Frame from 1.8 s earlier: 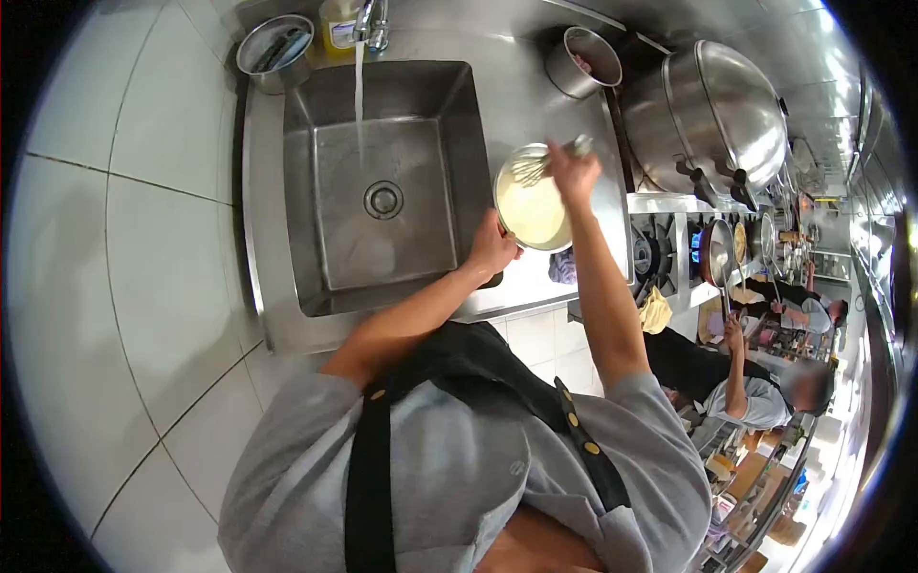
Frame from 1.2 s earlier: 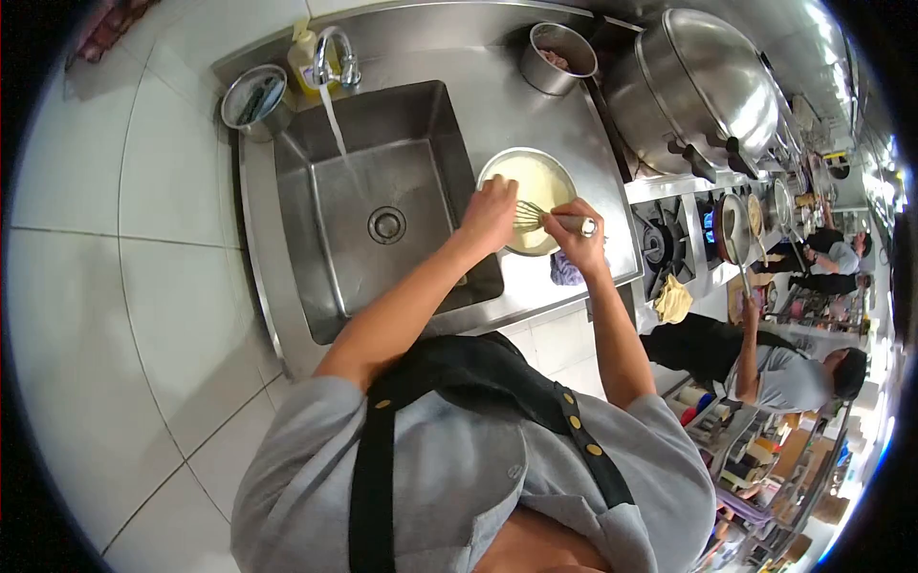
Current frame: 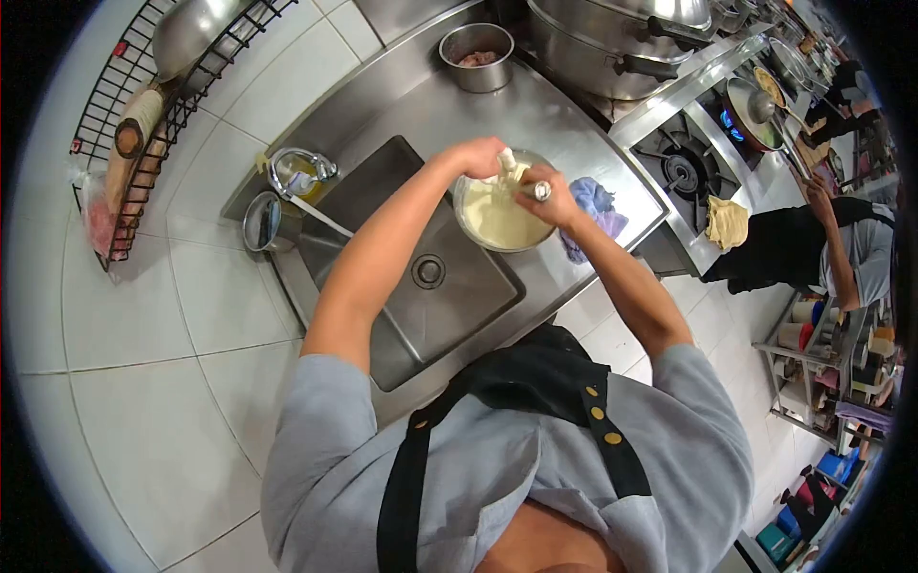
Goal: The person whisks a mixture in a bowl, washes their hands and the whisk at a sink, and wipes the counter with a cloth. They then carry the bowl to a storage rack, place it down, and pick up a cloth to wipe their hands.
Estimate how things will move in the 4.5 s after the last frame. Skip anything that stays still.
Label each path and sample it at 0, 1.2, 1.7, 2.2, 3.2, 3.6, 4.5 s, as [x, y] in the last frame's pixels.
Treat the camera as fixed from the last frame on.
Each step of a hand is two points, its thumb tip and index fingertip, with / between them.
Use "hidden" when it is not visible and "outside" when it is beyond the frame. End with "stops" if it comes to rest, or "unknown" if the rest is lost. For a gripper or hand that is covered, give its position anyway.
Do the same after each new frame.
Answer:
steel mixing bowl of batter: [505, 202] [495, 203] [398, 209] [400, 219] [473, 196] stops
metal whisk: [524, 183] [544, 195] [434, 210] [437, 220] [503, 188] [513, 193] [519, 193]
left hand: [486, 170]/[505, 169] [396, 184]/[412, 194] [330, 190]/[343, 197] [333, 211]/[340, 201] [334, 215]/[335, 214] [336, 200]/[342, 202] [327, 215]/[306, 208]
right hand: [519, 194]/[524, 186] [540, 215]/[536, 199] [437, 213]/[434, 207] [440, 225]/[436, 215] [488, 189]/[493, 171] [465, 185]/[458, 160] [337, 226]/[334, 218]

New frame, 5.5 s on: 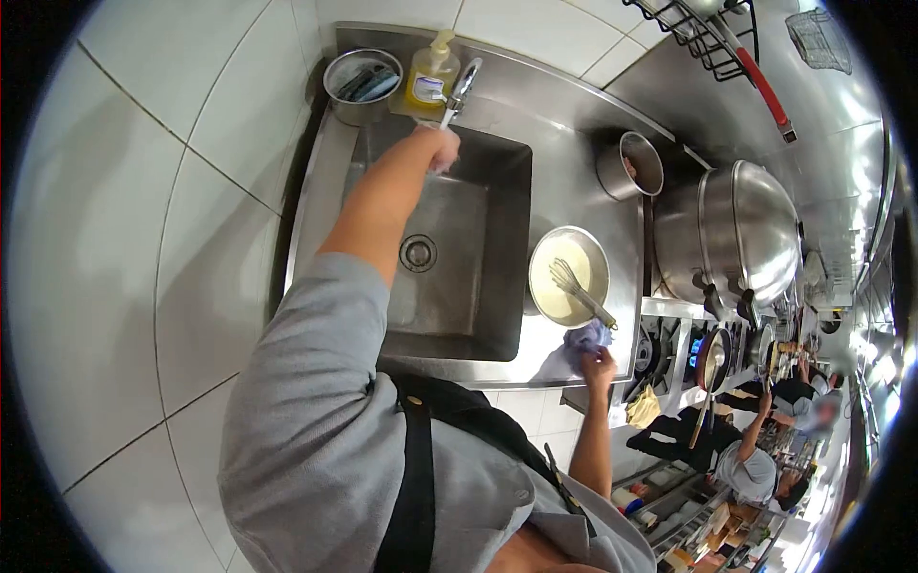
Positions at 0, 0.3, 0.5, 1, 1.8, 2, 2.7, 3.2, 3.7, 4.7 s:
purple cloth: [588, 341] [682, 288] [602, 185] [483, 125] [436, 195] [446, 189] [432, 191] [425, 194] [423, 183] hidden
chrome faucet handle: [455, 107] [455, 107] [455, 107] [455, 107] [455, 107] [455, 107] [455, 107] [473, 111] [458, 103] [458, 103]
left hand: [436, 167]/[437, 165] [450, 162]/[451, 156] [459, 174]/[456, 168] [443, 240]/[441, 236] [436, 173]/[438, 170] [454, 168]/[455, 167] [443, 170]/[439, 165] [431, 171]/[423, 165] [488, 194]/[466, 191] [517, 164]/[484, 168]
right hand: [585, 354]/[593, 349] [682, 287]/[689, 287] [590, 194]/[609, 183] [469, 127]/[468, 111] [440, 147]/[440, 141] [424, 159]/[414, 149] [442, 143]/[429, 130] [458, 103]/[458, 97] [469, 156]/[439, 153] [495, 132]/[453, 133]

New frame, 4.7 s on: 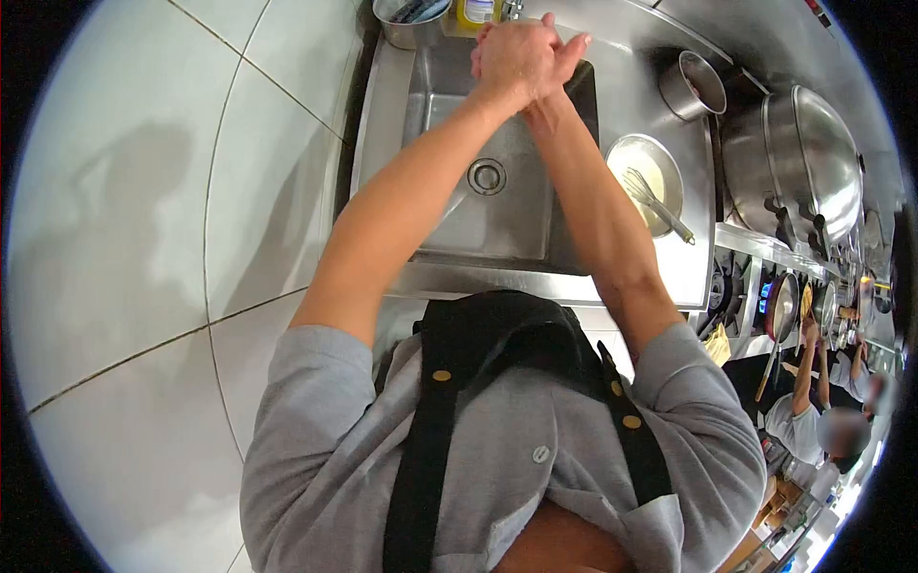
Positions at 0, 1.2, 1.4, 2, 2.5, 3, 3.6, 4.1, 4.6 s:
metal whisk: [658, 206] [658, 206] [658, 206] [658, 206] [652, 197] [620, 202] [647, 223] [639, 190] [660, 173]
purple cloth: hidden [402, 85] [399, 230] [614, 307] [672, 285] stops
left hand: [581, 44]/[549, 53] [399, 104]/[405, 85] [396, 249]/[408, 235] [641, 325]/[642, 303] [622, 208]/[610, 198] [616, 194]/[610, 189] stops
right hand: [554, 22]/[512, 22] [526, 150]/[524, 121] [547, 111]/[547, 78] [649, 301]/[647, 289] [681, 223]/[688, 214] [638, 226]/[642, 215] [656, 227]/[657, 220] [653, 182]/[655, 181] [665, 170]/[668, 169]

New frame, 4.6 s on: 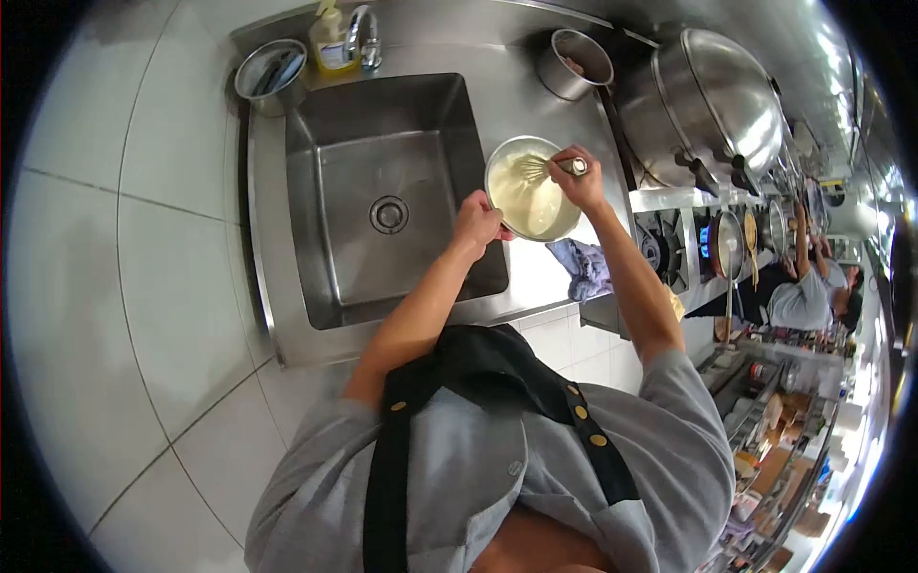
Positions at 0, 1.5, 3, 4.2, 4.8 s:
metal whisk: [551, 168] [532, 201] [554, 172] [544, 191] [565, 206]
left hand: [501, 212]/[498, 209] [514, 216]/[512, 211] [514, 220]/[517, 216] stops
right hand: [551, 167]/[554, 164] [530, 212]/[531, 203] [552, 165]/[558, 161] [548, 187]/[552, 186] [568, 214]/[574, 208]

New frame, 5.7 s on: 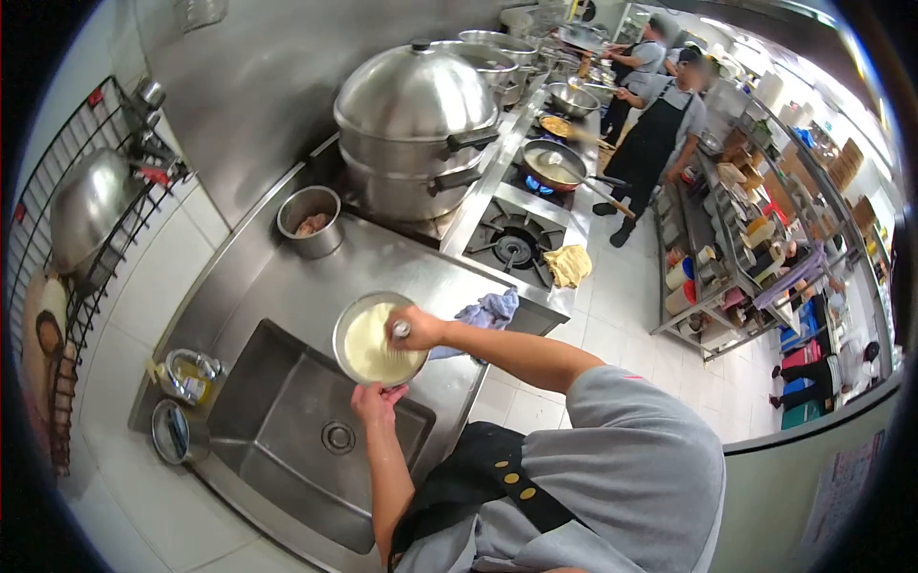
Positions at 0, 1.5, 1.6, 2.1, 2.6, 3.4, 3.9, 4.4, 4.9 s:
metal whisk: [394, 334] [391, 329] [400, 335] [395, 318] [366, 322] [377, 321] [386, 338] [392, 339] [384, 339]
left hand: [381, 381]/[378, 377] [378, 389]/[373, 382] [378, 383]/[376, 372] [376, 385]/[376, 379] [381, 387]/[379, 377] [384, 391]/[382, 385] [253, 418]/[255, 416] [223, 395]/[205, 371] [364, 390]/[362, 391]
right hand: [389, 342]/[393, 334] [391, 344]/[394, 332] [392, 331]/[394, 318] [386, 317]/[388, 313] [357, 318]/[363, 315] [364, 322]/[370, 314] [374, 333]/[384, 326] [384, 331]/[390, 324] [377, 344]/[382, 334]

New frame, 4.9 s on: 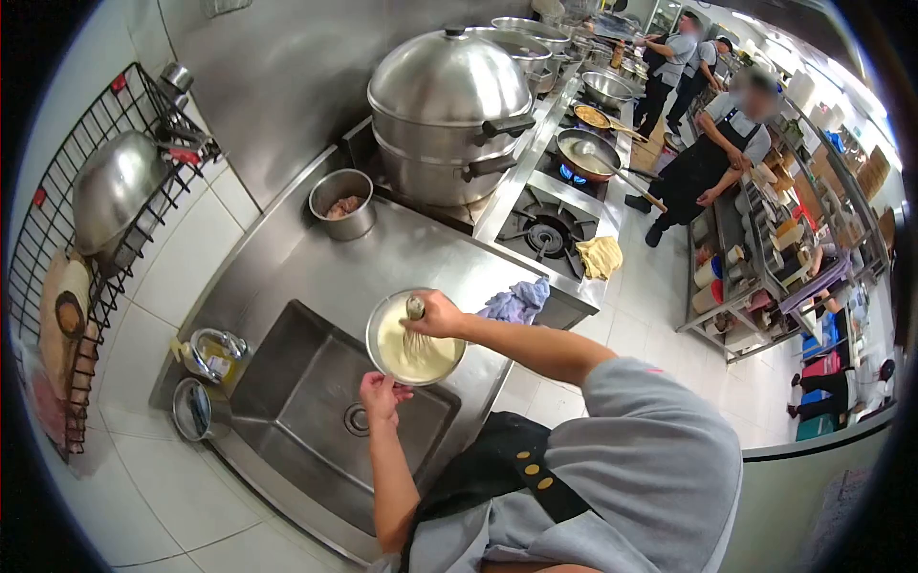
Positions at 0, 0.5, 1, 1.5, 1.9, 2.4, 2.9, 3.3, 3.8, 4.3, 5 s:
metal whisk: [415, 324] [420, 335] [422, 347] [418, 336] [437, 317] [438, 312] [408, 326] [402, 314] [401, 326] [447, 330] [446, 322]
left hand: [391, 374]/[388, 374] [398, 375]/[393, 377] [400, 375]/[394, 377] [399, 375]/[395, 376] [400, 374]/[397, 378] [403, 373]/[402, 375] [404, 374]/[403, 375] [405, 372]/[402, 373] [407, 374]/[403, 374] [409, 360]/[387, 338] [407, 328]/[421, 319]
right hand: [407, 328]/[413, 318] [416, 336]/[418, 325] [416, 340]/[418, 327] [415, 346]/[415, 332] [428, 311]/[436, 306] [434, 308]/[437, 304] [395, 333]/[397, 328] [396, 315]/[399, 309] [394, 326]/[394, 318] [445, 328]/[449, 324] [450, 327]/[452, 319]

